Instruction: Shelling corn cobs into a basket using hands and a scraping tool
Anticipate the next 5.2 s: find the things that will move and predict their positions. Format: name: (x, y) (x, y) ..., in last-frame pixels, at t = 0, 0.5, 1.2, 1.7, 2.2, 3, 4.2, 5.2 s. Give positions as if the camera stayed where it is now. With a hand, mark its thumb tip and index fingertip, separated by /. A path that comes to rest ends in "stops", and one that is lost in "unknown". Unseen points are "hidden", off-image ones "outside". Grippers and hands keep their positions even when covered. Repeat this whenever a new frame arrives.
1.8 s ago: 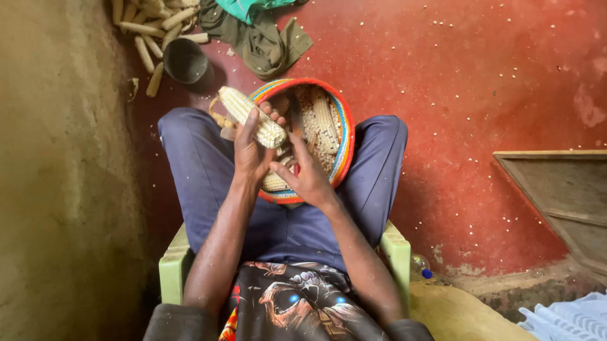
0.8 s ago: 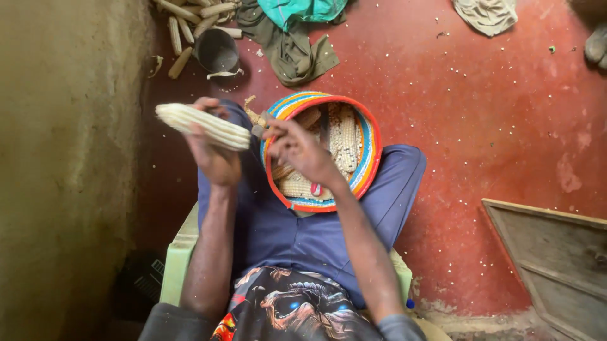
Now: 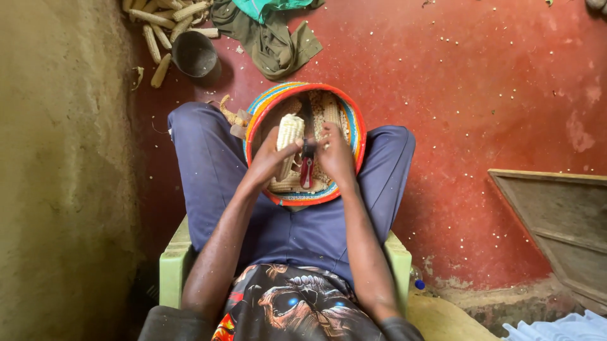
white corn cob: (288, 142) (299, 128) (297, 129) (294, 130) (295, 127) (292, 137) (292, 140) (290, 133)
red-handled knife: (308, 153) (324, 172) (315, 164) (315, 171) (326, 176) (335, 175) (330, 171) (321, 193)
left hand: (301, 140)/(294, 133) (306, 105)/(310, 111) (294, 98)/(304, 118) (291, 104)/(299, 121) (313, 112)/(301, 131) (297, 100)/(300, 112) (292, 104)/(296, 128) (280, 105)/(292, 122)
right hand: (321, 148)/(324, 126) (319, 168)/(319, 155) (309, 182)/(308, 143) (304, 178)/(303, 136) (312, 171)/(309, 135) (316, 177)/(313, 136) (316, 168)/(311, 131) (307, 194)/(303, 154)

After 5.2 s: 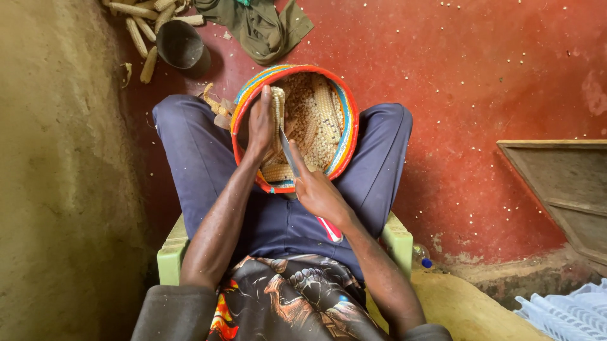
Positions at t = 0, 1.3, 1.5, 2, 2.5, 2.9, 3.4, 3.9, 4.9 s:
white corn cob: (277, 118) (290, 106) (291, 105) (289, 112) (288, 113) (292, 109) (291, 110) (290, 108) (287, 114)
red-handled knife: (301, 180) (319, 154) (317, 153) (320, 160) (310, 165) (315, 152) (319, 180) (313, 177) (324, 164)
left hand: (262, 89)/(279, 107) (305, 80)/(298, 95) (300, 79)/(295, 93) (297, 69)/(293, 81) (300, 76)/(292, 84) (304, 84)/(298, 108) (291, 73)/(297, 99) (288, 76)/(293, 99) (284, 78)/(282, 86)
right hand: (297, 181)/(289, 140) (319, 158)/(305, 120) (315, 153)/(308, 115) (317, 163)/(309, 123) (303, 164)/(300, 122) (312, 148)/(306, 115) (314, 180)/(305, 141) (312, 182)/(303, 140) (327, 170)/(310, 128)

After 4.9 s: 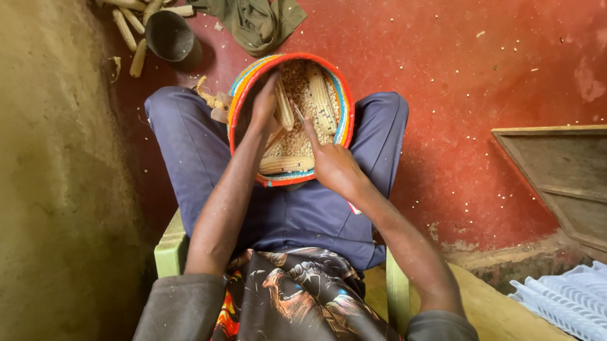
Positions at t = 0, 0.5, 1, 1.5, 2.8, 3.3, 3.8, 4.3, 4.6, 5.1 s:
red-handled knife: (322, 154) (310, 172) (303, 165) (314, 151) (304, 152) (299, 148) (302, 152) (306, 156) (303, 149) (310, 145)
left hand: (281, 67)/(278, 76) (275, 70)/(288, 90) (273, 65)/(285, 93) (272, 69)/(283, 89) (278, 73)/(285, 92) (272, 71)/(285, 97) (284, 72)/(277, 79) (296, 87)/(289, 86) (294, 85)/(289, 96) (276, 68)/(281, 83)
right hand: (325, 160)/(307, 118) (308, 173)/(302, 131) (304, 170)/(291, 128) (315, 154)/(300, 116) (300, 153)/(294, 115) (295, 146)/(287, 106) (297, 152)/(291, 113) (302, 155)/(293, 114) (305, 151)/(295, 114) (308, 147)/(301, 106)

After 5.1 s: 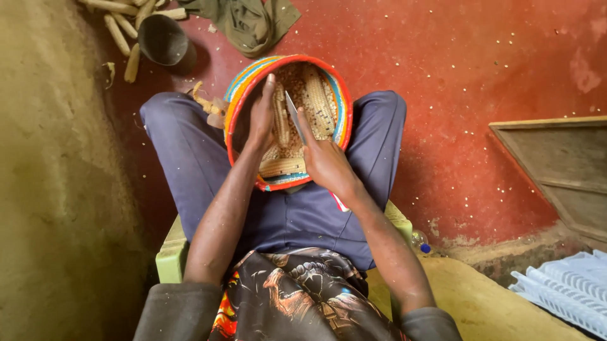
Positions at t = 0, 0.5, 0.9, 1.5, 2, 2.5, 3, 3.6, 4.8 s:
red-handled knife: (309, 148) (299, 150) (300, 149) (302, 149) (310, 139) (306, 146) (330, 135) (318, 138) hidden
left hand: (271, 72)/(277, 86) (270, 78)/(284, 90) (270, 78)/(286, 91) (276, 75)/(284, 93) (269, 77)/(276, 95) (279, 83)/(283, 98) (299, 81)/(295, 103) (292, 89)/(290, 88) (291, 78)/(291, 82)
right hand: (307, 151)/(298, 109) (296, 152)/(288, 110) (302, 151)/(292, 109) (302, 145)/(290, 108) (308, 144)/(294, 104) (304, 143)/(291, 106) (334, 134)/(304, 105) (306, 139)/(307, 97) (301, 89)/(294, 77)

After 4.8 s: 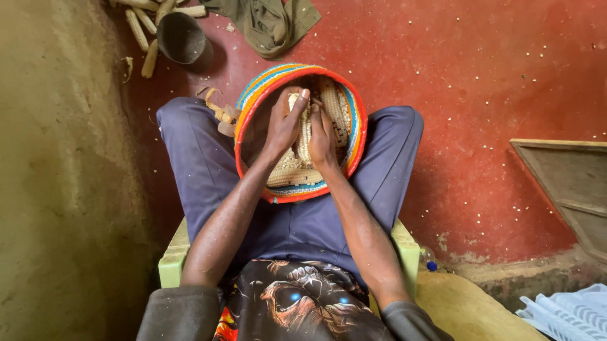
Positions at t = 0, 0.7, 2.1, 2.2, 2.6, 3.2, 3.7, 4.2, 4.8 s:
white corn cob: (303, 128) (294, 128) (292, 130) stops
left hand: (306, 92)/(306, 93) (294, 89)/(302, 107) (308, 97)/(305, 100) (307, 95)/(304, 101) (294, 92)/(298, 109) (288, 90)/(291, 104) (288, 87)/(293, 104) (289, 89)/(292, 105) (297, 94)/(291, 103)
right hand: (315, 103)/(309, 89) (292, 122)/(295, 127) (304, 121)/(291, 130) (306, 122)/(293, 133) (295, 128)/(291, 139) (289, 135)/(291, 142) (292, 128)/(292, 117) (300, 129)/(294, 122) (301, 130)/(294, 121)

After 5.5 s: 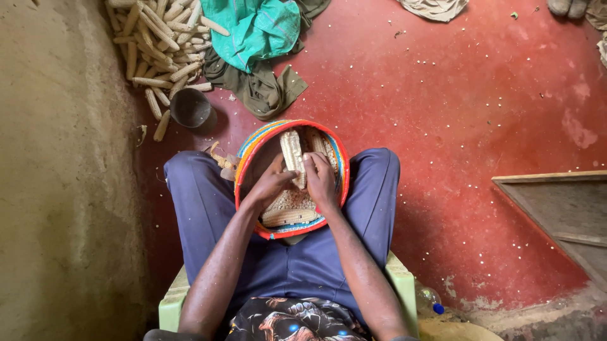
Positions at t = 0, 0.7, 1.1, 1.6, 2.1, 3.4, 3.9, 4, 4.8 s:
white corn cob: (293, 157) (297, 153) (295, 152) (292, 151) (288, 151) (284, 149) (286, 149) stops
left hand: (302, 173)/(298, 151) (299, 177)/(296, 150) (297, 171)/(294, 146) (294, 172)/(291, 147) (298, 170)/(291, 149) (295, 158)/(289, 151) stops
right hand: (307, 156)/(302, 158) (305, 157)/(304, 154) (302, 158)/(303, 153) (300, 158)/(302, 152) (305, 158)/(304, 153) (301, 178)/(299, 171) (458, 186)/(451, 192) (455, 212)/(451, 219) (391, 259)/(382, 254)

